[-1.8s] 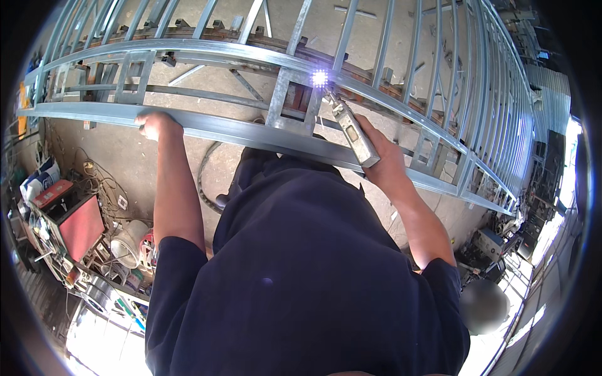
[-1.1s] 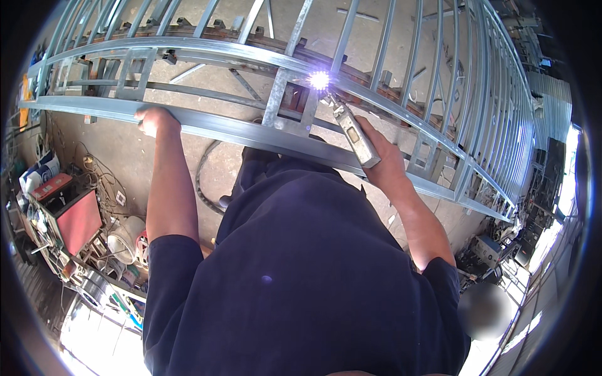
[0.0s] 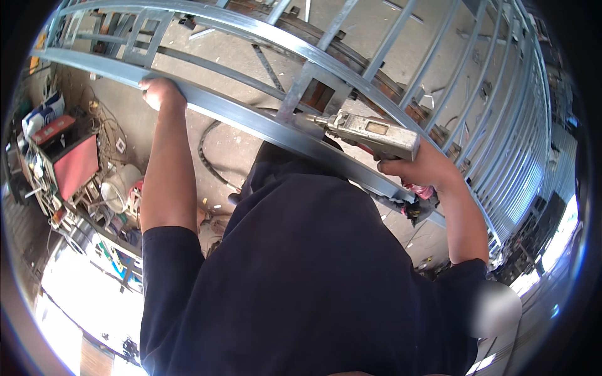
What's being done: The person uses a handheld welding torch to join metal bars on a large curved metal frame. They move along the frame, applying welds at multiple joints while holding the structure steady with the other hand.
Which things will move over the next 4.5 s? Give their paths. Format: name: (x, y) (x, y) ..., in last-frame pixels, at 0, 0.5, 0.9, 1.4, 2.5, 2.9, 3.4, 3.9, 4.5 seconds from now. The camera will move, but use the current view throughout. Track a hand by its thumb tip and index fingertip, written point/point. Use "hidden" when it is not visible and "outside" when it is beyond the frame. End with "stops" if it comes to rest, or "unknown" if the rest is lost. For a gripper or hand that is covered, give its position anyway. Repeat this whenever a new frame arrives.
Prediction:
silver handheld welding torch: (374, 134) (357, 121) (357, 121) (357, 121) (393, 138) (387, 145) (384, 143) (386, 144) (403, 147)
black sleeved torch cable with red tape: (414, 209) (415, 188) (416, 183) (416, 183) (425, 195) (430, 198) (432, 197) (433, 198) (434, 204)
left hand: (141, 82)/(155, 88) (139, 85)/(153, 90) (139, 86)/(153, 91) (138, 86)/(152, 91) (139, 89)/(155, 89) (158, 94)/(171, 95) stops
right hand: (383, 168)/(380, 132) (370, 153)/(357, 127) (369, 153)/(355, 126) (370, 153)/(356, 128) (400, 169)/(389, 145) (399, 174)/(388, 152) (397, 173)/(383, 150) (398, 174)/(385, 151) (413, 178)/(403, 159)

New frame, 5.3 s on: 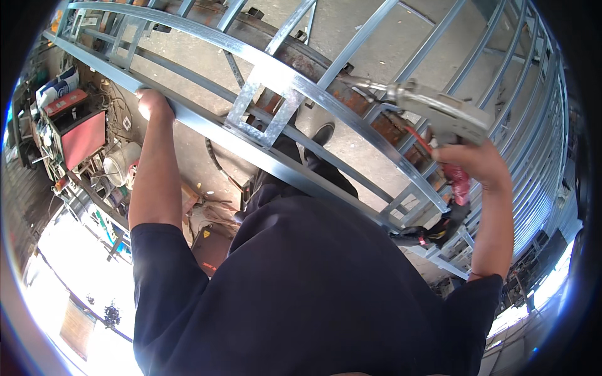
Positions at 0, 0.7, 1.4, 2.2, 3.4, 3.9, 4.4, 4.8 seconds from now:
silver handheld welding torch: (438, 111) (413, 103) (414, 104) (426, 115) (438, 151) (440, 152) (441, 155) (471, 166)
black sleeved torch cable with red tape: (421, 238) (426, 216) (424, 219) (427, 223) (434, 231) (435, 231) (435, 232) (422, 247)
left hand: (136, 90)/(154, 96) (134, 96)/(146, 102) stops
right hand: (438, 160)/(434, 128) (416, 142)/(406, 122) (416, 145)/(405, 121) (428, 155)/(418, 128) (438, 182)/(433, 161) (439, 183)/(434, 160) (440, 186)/(435, 162) (460, 202)/(459, 177)

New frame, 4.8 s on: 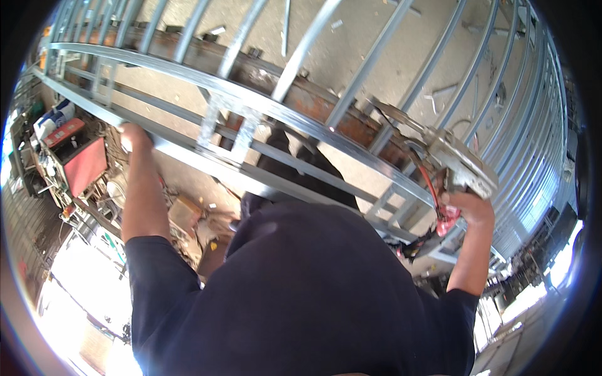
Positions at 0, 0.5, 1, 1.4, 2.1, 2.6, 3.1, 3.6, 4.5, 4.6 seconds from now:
silver handheld welding torch: (453, 158) (463, 231) (447, 357) hidden hidden hidden hidden hidden hidden hidden
black sleeved torch cable with red tape: (404, 251) (369, 291) (261, 307) (207, 285) (100, 211) (87, 140) (85, 69) (89, 17) (97, 17) (97, 18)
left hand: (122, 124)/(132, 129) (126, 117)/(137, 117) (136, 113)/(141, 117) (232, 213)/(239, 191) (106, 164)/(104, 161) (97, 172)/(93, 166) (97, 148)/(97, 147) (85, 122)/(86, 129) (98, 124)/(96, 130) (98, 125)/(96, 131)
right hand: (444, 199)/(442, 171) (443, 286)/(448, 224) outside/(439, 317) unknown

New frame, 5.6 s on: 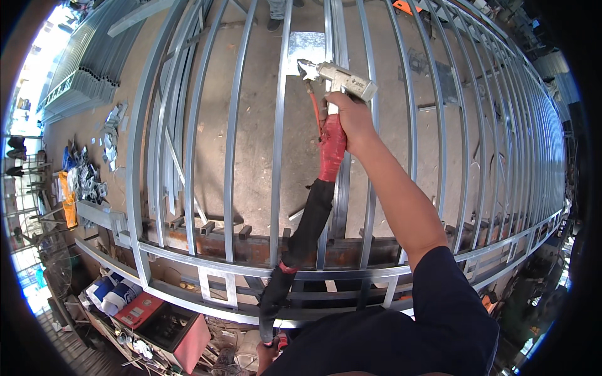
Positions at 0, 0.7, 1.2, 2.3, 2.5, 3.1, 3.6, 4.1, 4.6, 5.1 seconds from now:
silver handheld welding torch: (344, 81) (332, 86) (332, 88) (357, 76) (345, 51) (296, 46) (294, 44) (293, 45) (290, 47) (281, 52)
black sleeved torch cable with red tape: (288, 267) (287, 273) (287, 274) (293, 269) (301, 234) (317, 216) (316, 217) (315, 219) (315, 222) (317, 235)
left hand: (280, 339)/(276, 344) (282, 341)/(276, 346) (282, 340)/(276, 346) (283, 337)/(278, 340) (283, 334)/(277, 337) (279, 338)/(273, 332) stops
right hand: (328, 96)/(325, 102) (313, 107)/(312, 111) (313, 107)/(311, 112) (338, 92)/(337, 96) (329, 68)/(336, 66) (298, 69)/(315, 44) (296, 68)/(314, 43) (295, 70)/(314, 45) (295, 73)/(313, 46) (283, 80)/(302, 45)

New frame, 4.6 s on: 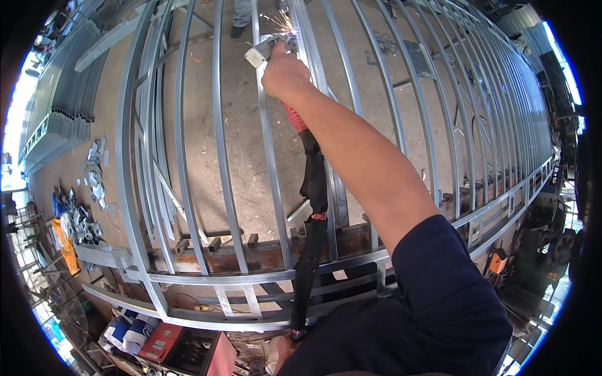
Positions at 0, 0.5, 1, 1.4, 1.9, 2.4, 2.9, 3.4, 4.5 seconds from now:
silver handheld welding torch: (265, 51) (258, 57) (260, 66) (277, 62) (269, 88) (281, 97) (278, 93) (276, 96) (434, 91)
black sleeved torch cable with red tape: (319, 216) (325, 228) (331, 229) (332, 227) (333, 255) (336, 261) (324, 262) (323, 265) (360, 266)
left hand: (304, 339)/(295, 333) (307, 342)/(299, 334) (314, 345)/(308, 337) (315, 344)/(308, 337) (302, 351)/(293, 346) (300, 350)/(291, 347) (297, 349)/(288, 346) (296, 349)/(287, 348) (305, 345)/(299, 343)
right hand: (274, 75)/(287, 46) (265, 84)/(278, 46) (267, 89)/(275, 55) (279, 84)/(291, 53) (280, 113)/(288, 78) (289, 123)/(300, 88) (283, 122)/(299, 85) (284, 126)/(299, 88) (428, 99)/(418, 104)

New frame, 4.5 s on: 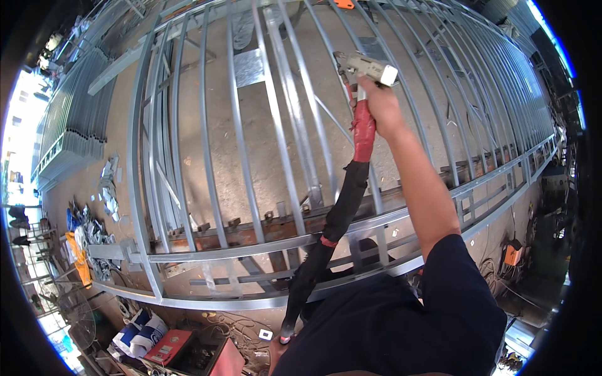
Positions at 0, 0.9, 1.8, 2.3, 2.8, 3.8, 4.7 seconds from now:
silver handheld welding torch: (367, 69) (388, 48) (387, 47) (390, 48) (410, 65) (407, 74) (421, 70)
black sleeved torch cable with red tape: (328, 242) (393, 167) (395, 168) (396, 169) (411, 197) (418, 203) (423, 203)
left hand: (294, 336)/(289, 336) (356, 313)/(349, 317) (367, 307)/(355, 316) (367, 307)/(355, 314) (356, 320)/(342, 321) (357, 320)/(340, 320) (355, 316)/(341, 314)
right hand: (360, 76)/(358, 84) (389, 47)/(382, 59) (385, 48)/(379, 57) (387, 49)/(381, 59) (409, 67)/(402, 80) (407, 78)/(401, 88) (418, 74)/(411, 82)

